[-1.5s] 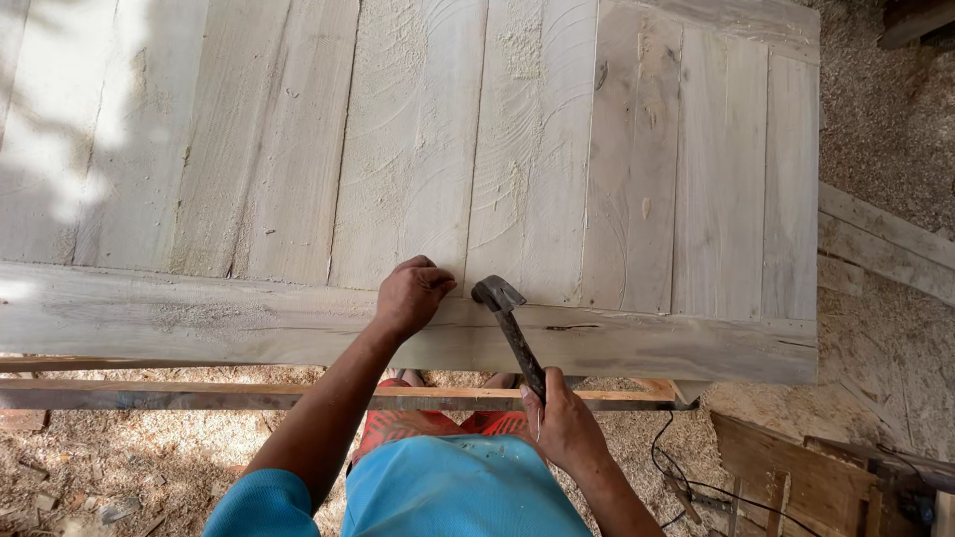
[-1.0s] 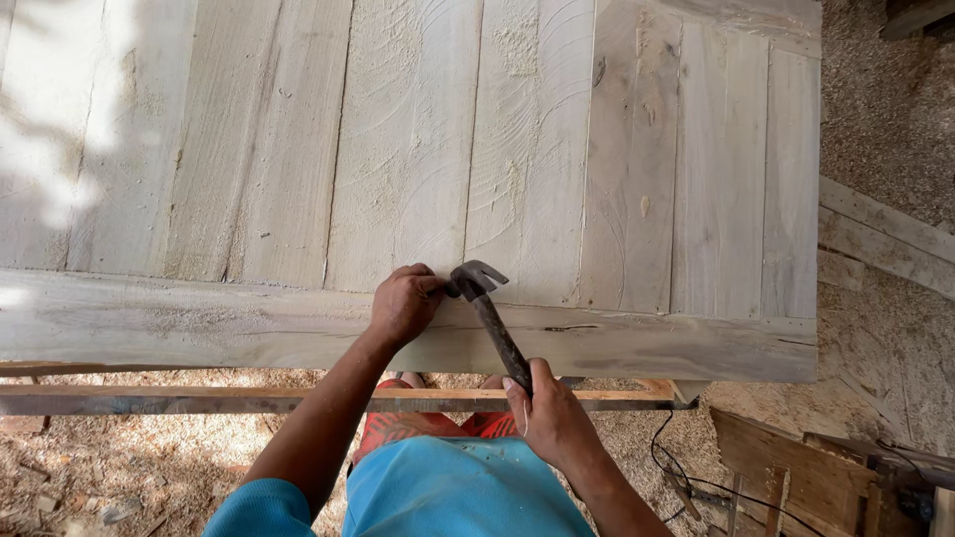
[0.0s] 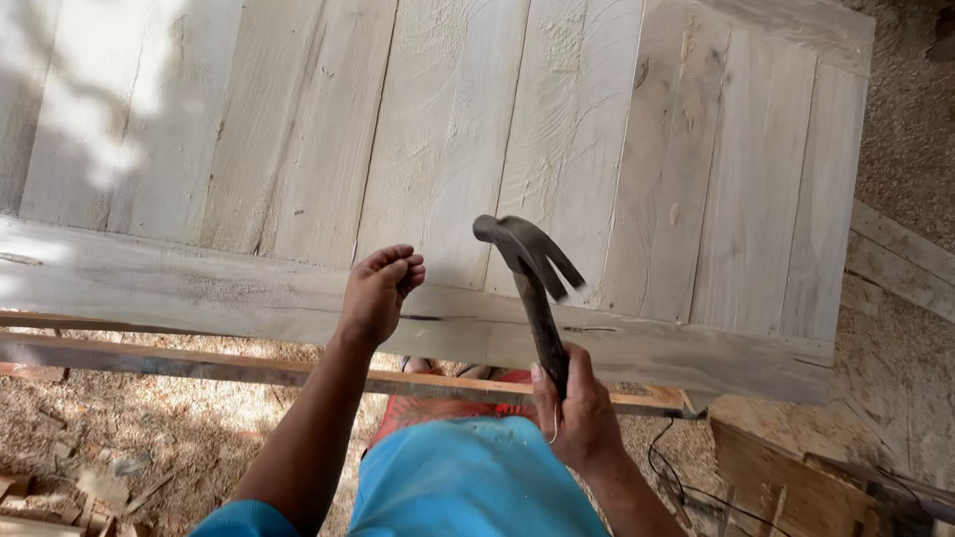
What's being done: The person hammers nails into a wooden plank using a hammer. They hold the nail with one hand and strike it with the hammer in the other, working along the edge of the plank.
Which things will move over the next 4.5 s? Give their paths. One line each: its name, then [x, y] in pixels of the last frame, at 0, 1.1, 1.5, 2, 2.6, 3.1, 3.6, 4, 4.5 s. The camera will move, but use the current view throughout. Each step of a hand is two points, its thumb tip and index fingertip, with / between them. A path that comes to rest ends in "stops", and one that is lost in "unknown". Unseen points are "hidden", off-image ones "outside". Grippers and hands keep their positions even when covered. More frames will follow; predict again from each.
claw hammer with dark handle: [536, 303] [520, 336] [504, 340] [499, 336] [441, 304] [464, 286] [451, 304] [433, 313] [439, 310]
small metal nails: [407, 272] [354, 307] [370, 255] [396, 271] [401, 265] [388, 252] [349, 254] [342, 261] [343, 236]
left hand: [406, 271]/[412, 260] [345, 283]/[344, 281] [377, 255]/[375, 246] [397, 272]/[400, 268] [402, 272]/[408, 268] [389, 262]/[394, 254] [347, 229]/[358, 221] [352, 226]/[356, 231] [355, 249]/[359, 244]
right hand: [539, 384]/[551, 368] [536, 386]/[551, 382] [498, 383]/[514, 382] [491, 382]/[505, 394] [444, 367]/[460, 375] [452, 372]/[468, 364] [436, 356]/[458, 349] [438, 362]/[458, 358] [444, 385]/[465, 381]

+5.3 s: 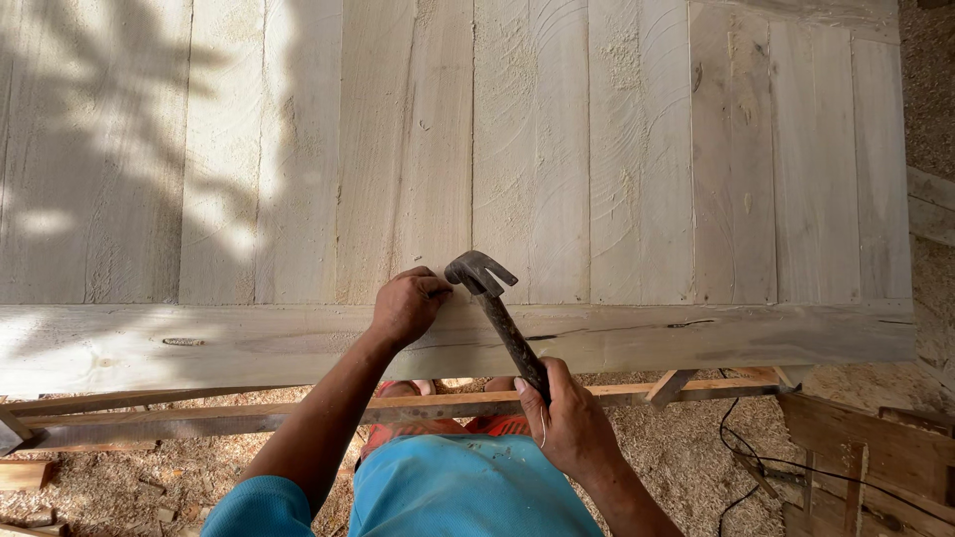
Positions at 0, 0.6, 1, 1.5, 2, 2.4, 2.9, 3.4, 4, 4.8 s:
claw hammer with dark handle: [501, 319] [494, 327] [507, 325] [490, 315] [502, 339] [493, 345] [493, 333] [398, 318] [422, 301] [411, 314]
small metal nails: [443, 291] [444, 292] [399, 267] [369, 288] [342, 307] [344, 319] hidden hidden hidden hidden
left hand: [447, 293]/[448, 290] [443, 300]/[449, 296] [397, 265]/[407, 244] [357, 273]/[362, 269] [345, 296]/[343, 290] [330, 308]/[338, 302] [353, 305]/[355, 300] [355, 304]/[356, 300] [334, 313]/[337, 308] [311, 345]/[307, 349]
right hand: [521, 380]/[534, 376] [509, 383]/[526, 389] [513, 386]/[527, 378] [505, 384]/[517, 371] [511, 393]/[526, 378] [511, 386]/[528, 378] [514, 391]/[530, 392] [432, 374]/[453, 364] [441, 389]/[454, 375] [439, 364]/[452, 343]

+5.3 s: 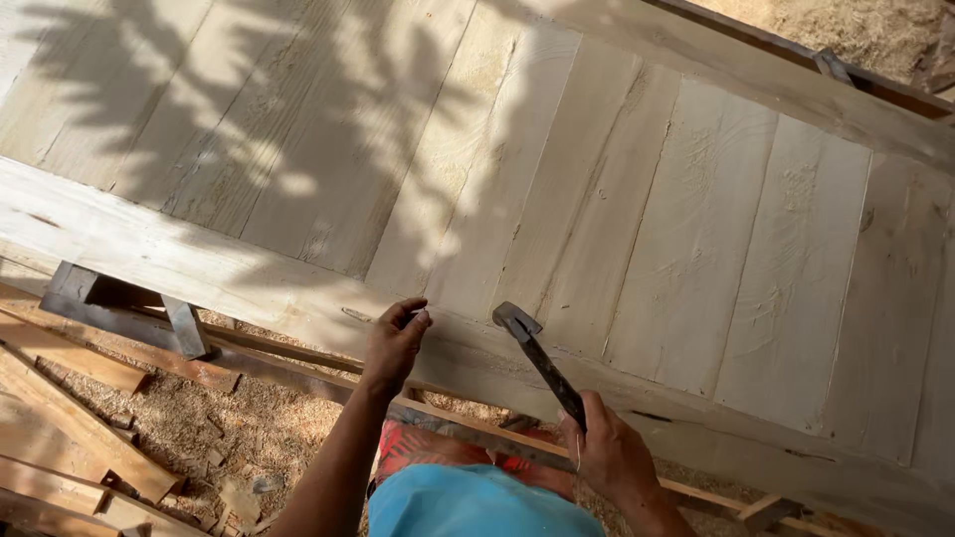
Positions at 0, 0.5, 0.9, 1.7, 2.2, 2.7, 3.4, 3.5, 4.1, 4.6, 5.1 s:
claw hammer with dark handle: [540, 359] [492, 360] [495, 357] [488, 350] [477, 319] [473, 311] [471, 313] [486, 306] [461, 329] [463, 324] [461, 368]
left hand: [424, 314]/[426, 303] [412, 268]/[417, 267] [372, 243]/[375, 245] [452, 274]/[454, 278] [451, 275]/[455, 280] [443, 271]/[452, 279] [420, 234]/[432, 223] [412, 234]/[426, 222] [381, 216]/[391, 211] [370, 257]/[383, 264] [372, 258]/[385, 254]
right hand: [559, 416]/[573, 411] [479, 403]/[492, 418] [474, 410]/[486, 428] [472, 404]/[480, 425] [464, 372]/[480, 381] [461, 368]/[479, 386] [456, 367]/[472, 377] [465, 364]/[482, 363] [450, 373]/[473, 373] [450, 381]/[467, 391] [445, 413]/[461, 424]

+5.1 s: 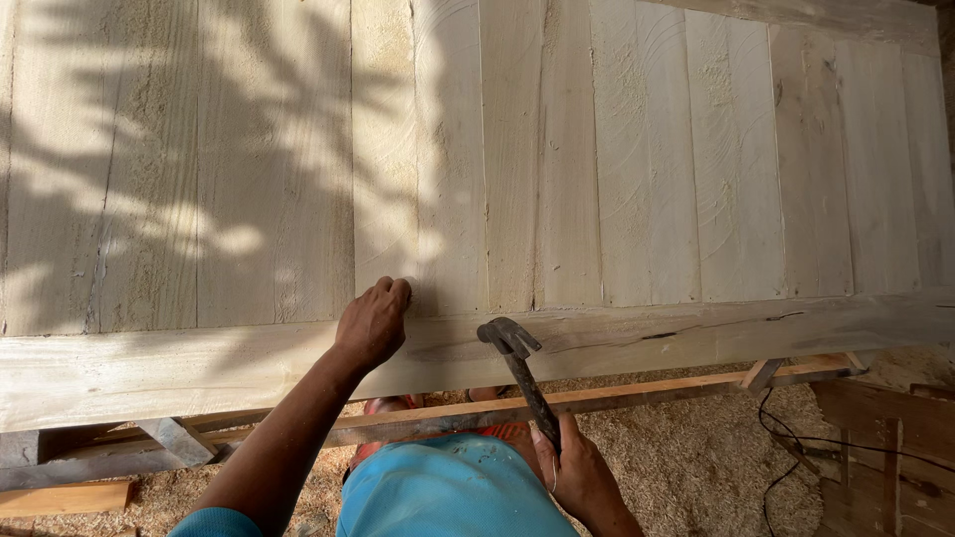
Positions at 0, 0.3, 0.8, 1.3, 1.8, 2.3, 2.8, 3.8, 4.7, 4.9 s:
claw hammer with dark handle: [527, 379] [530, 377] [511, 349] [480, 343] [453, 333] [408, 321] [427, 319] [387, 363] [405, 391] [405, 391]
left hand: [389, 308]/[398, 298] [400, 297]/[405, 291] [423, 299]/[428, 297] [419, 301]/[423, 300] [362, 307]/[368, 300] [356, 318]/[373, 304] [305, 332]/[315, 309] [263, 397]/[266, 371] [194, 327]/[201, 324] [305, 326]/[316, 323]
right hand: [535, 427]/[547, 428] [541, 426]/[551, 425] [529, 407]/[540, 411] [503, 397]/[515, 403] [482, 393]/[496, 392] [440, 384]/[461, 387] [450, 377]/[464, 374] [422, 436]/[443, 429] [399, 456]/[423, 461] [396, 453]/[419, 460]

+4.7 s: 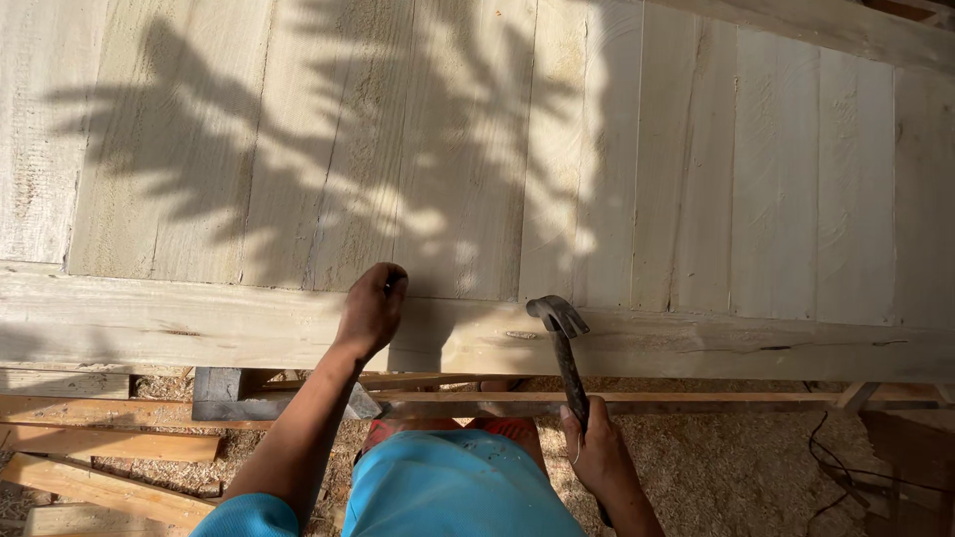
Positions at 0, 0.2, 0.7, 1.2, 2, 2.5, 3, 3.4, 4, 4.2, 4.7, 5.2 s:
claw hammer with dark handle: [566, 362] [571, 361] [566, 337] [563, 372] [570, 371] [567, 368] [559, 317] [557, 312] [559, 316] [614, 315] [610, 378] [589, 389]
left hand: [403, 283]/[403, 282] [492, 295]/[497, 293] [494, 284]/[496, 278] [468, 287]/[466, 284] [448, 279]/[449, 280] [495, 277]/[500, 273] [499, 284]/[508, 276] [498, 287]/[509, 280] [498, 278]/[501, 269] [515, 273]/[511, 262] [525, 288]/[524, 275] [485, 317]/[487, 301]
right hand: [565, 416]/[579, 424] [567, 412]/[579, 422] [572, 401]/[580, 407] [570, 427]/[574, 441] [580, 425]/[587, 427] [570, 418]/[575, 430] [568, 377]/[576, 387] [562, 373]/[576, 375] [566, 365]/[574, 363] [611, 374]/[618, 366] [617, 439]/[620, 451] [581, 427]/[590, 433]

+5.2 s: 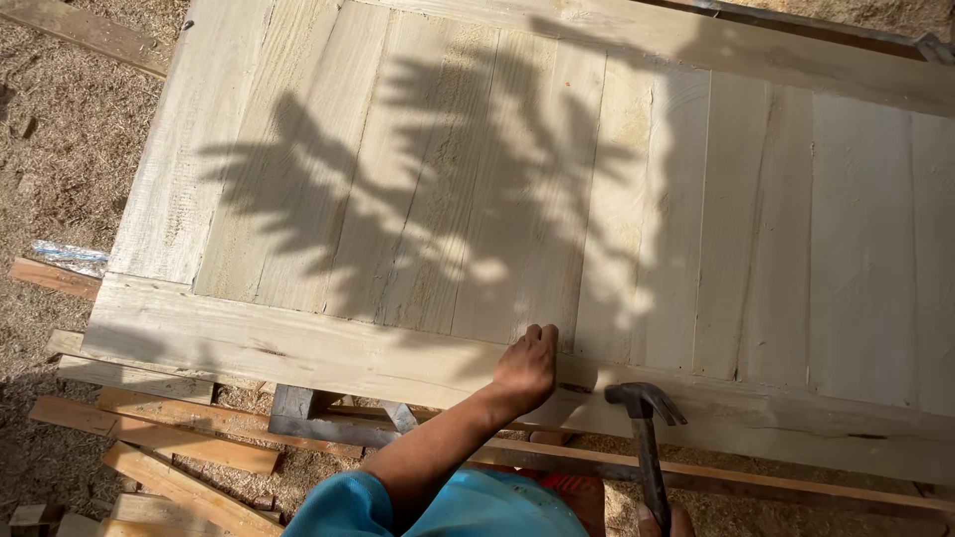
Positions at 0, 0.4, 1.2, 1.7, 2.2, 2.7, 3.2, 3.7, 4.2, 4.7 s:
claw hammer with dark handle: [646, 447] [641, 436] [526, 399] [507, 397] [512, 393] [603, 412] [626, 432] [622, 427] [617, 403] [606, 366]
left hand: [543, 358]/[546, 343] [491, 388]/[499, 367] [445, 385]/[446, 360] [449, 378]/[448, 360] [449, 378]/[446, 358] [458, 389]/[461, 363] [474, 384]/[469, 362] [516, 329]/[511, 316] [549, 317]/[557, 317] [549, 319]/[557, 316]
right hand: [636, 486]/[646, 495] [642, 488]/[655, 496] [550, 452]/[558, 450] [533, 446]/[541, 429] [538, 446]/[547, 424] [618, 468]/[626, 474] [638, 492]/[649, 506] [627, 485]/[638, 502] [619, 457]/[624, 470] [606, 415]/[617, 430]

